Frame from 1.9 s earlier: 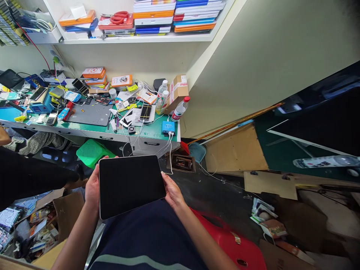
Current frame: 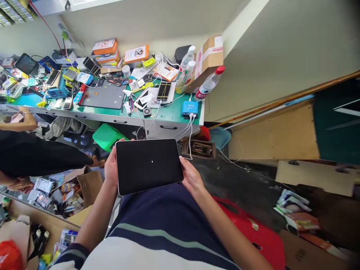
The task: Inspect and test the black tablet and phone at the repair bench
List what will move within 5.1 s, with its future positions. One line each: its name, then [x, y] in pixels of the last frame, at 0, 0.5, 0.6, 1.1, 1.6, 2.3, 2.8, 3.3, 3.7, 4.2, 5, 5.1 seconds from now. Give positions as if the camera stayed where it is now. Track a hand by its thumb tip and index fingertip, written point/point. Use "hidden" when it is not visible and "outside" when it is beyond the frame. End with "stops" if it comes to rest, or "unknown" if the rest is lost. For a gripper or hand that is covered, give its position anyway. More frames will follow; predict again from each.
black tablet: [149, 165] [146, 166] [146, 165] [146, 165] [147, 165] [147, 165] [148, 165] [147, 163] [142, 161] [140, 161] stops
white charging cable: [190, 141] [189, 140] [189, 140] [190, 139] [191, 139] [194, 139] [195, 139] [196, 137] [194, 136] stops
left hand: [117, 145]/[125, 137] [116, 144]/[123, 137] [116, 144]/[123, 137] [122, 146]/[120, 137] [126, 148]/[122, 138] [125, 150]/[120, 140] [126, 150]/[120, 139] [127, 149]/[119, 139] [125, 148]/[116, 138] [123, 149]/[114, 140] [122, 152]/[113, 142] [121, 152]/[112, 142]
right hand: [180, 157]/[179, 159] [178, 155]/[174, 156] [178, 155]/[174, 156] [179, 155]/[176, 155] [181, 153]/[179, 155] [181, 154]/[180, 157] [182, 153]/[180, 157] [180, 147]/[176, 152] [178, 153]/[178, 145] [176, 158]/[171, 146] [170, 147]/[169, 148] [170, 148]/[169, 148]

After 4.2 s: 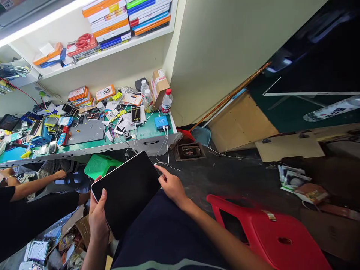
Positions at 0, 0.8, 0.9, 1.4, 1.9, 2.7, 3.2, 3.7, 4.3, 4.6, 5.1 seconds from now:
left hand: [104, 187]/[97, 178] [102, 192]/[96, 181] stops
right hand: [161, 178]/[154, 167] [151, 169]/[152, 170] stops

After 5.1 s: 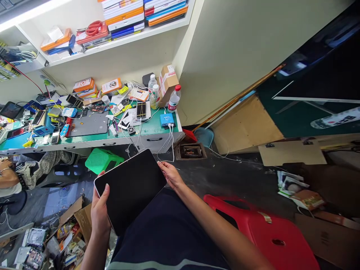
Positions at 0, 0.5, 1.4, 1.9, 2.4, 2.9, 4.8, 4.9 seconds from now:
right hand: [157, 162]/[158, 166] [158, 162]/[157, 166] [158, 163]/[158, 166] [158, 162]/[158, 166] [159, 161]/[158, 165] [159, 163]/[159, 169] [168, 154]/[170, 161] [173, 155]/[175, 160]

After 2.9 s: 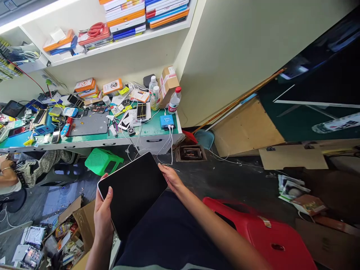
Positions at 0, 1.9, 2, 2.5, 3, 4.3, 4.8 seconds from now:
black tablet: [132, 193] [129, 191] [128, 189] [137, 185] [136, 182] [131, 188] [131, 191]
white charging cable: [172, 153] [171, 148] [174, 147] [177, 148] [181, 149] [169, 150] [168, 151]
left hand: [111, 185]/[104, 176] [105, 187]/[98, 177] [101, 187]/[95, 177] [107, 181]/[105, 174] [107, 176]/[107, 170] [108, 176]/[102, 168] [109, 180]/[102, 171]
right hand: [158, 164]/[157, 170] [167, 155]/[169, 163] [172, 157]/[174, 162] [165, 163]/[166, 161] [164, 164]/[164, 163] [155, 165]/[151, 167] [154, 166]/[150, 167]

